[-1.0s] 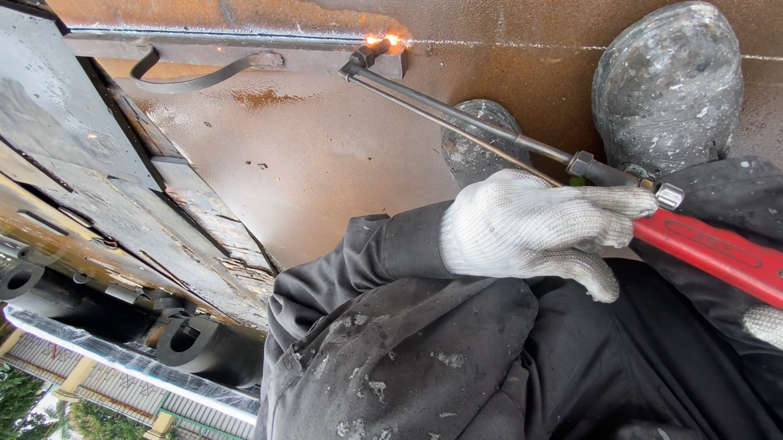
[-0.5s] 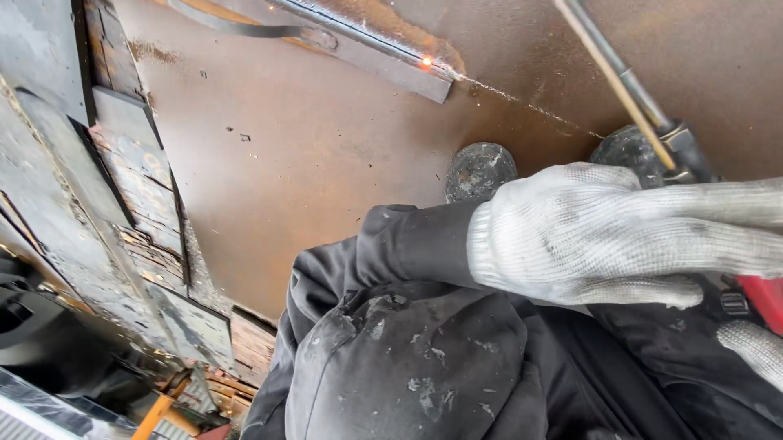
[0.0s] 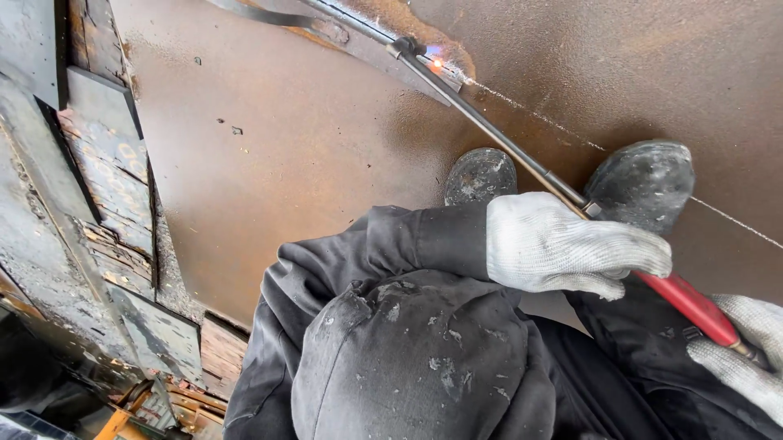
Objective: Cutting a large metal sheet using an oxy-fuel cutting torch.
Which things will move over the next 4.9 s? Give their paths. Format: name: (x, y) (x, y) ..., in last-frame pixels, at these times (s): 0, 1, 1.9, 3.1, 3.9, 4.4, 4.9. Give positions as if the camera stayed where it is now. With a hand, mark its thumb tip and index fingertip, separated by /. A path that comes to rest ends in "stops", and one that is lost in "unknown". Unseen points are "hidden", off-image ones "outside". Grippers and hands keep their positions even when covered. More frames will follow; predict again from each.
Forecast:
red-handled cutting torch: (587, 209) (598, 189) (599, 191) (574, 185) (578, 191) (627, 184) (630, 183)
left hand: (606, 302)/(659, 258) (636, 265)/(662, 240) (642, 272)/(677, 244) (611, 270)/(645, 235) (609, 285)/(640, 239) (612, 290)/(647, 242) (617, 291)/(655, 238)
right hand: (697, 349)/(704, 306) (653, 319)/(666, 281) (652, 327)/(663, 286) (656, 318)/(662, 274) (656, 328)/(659, 291) unknown

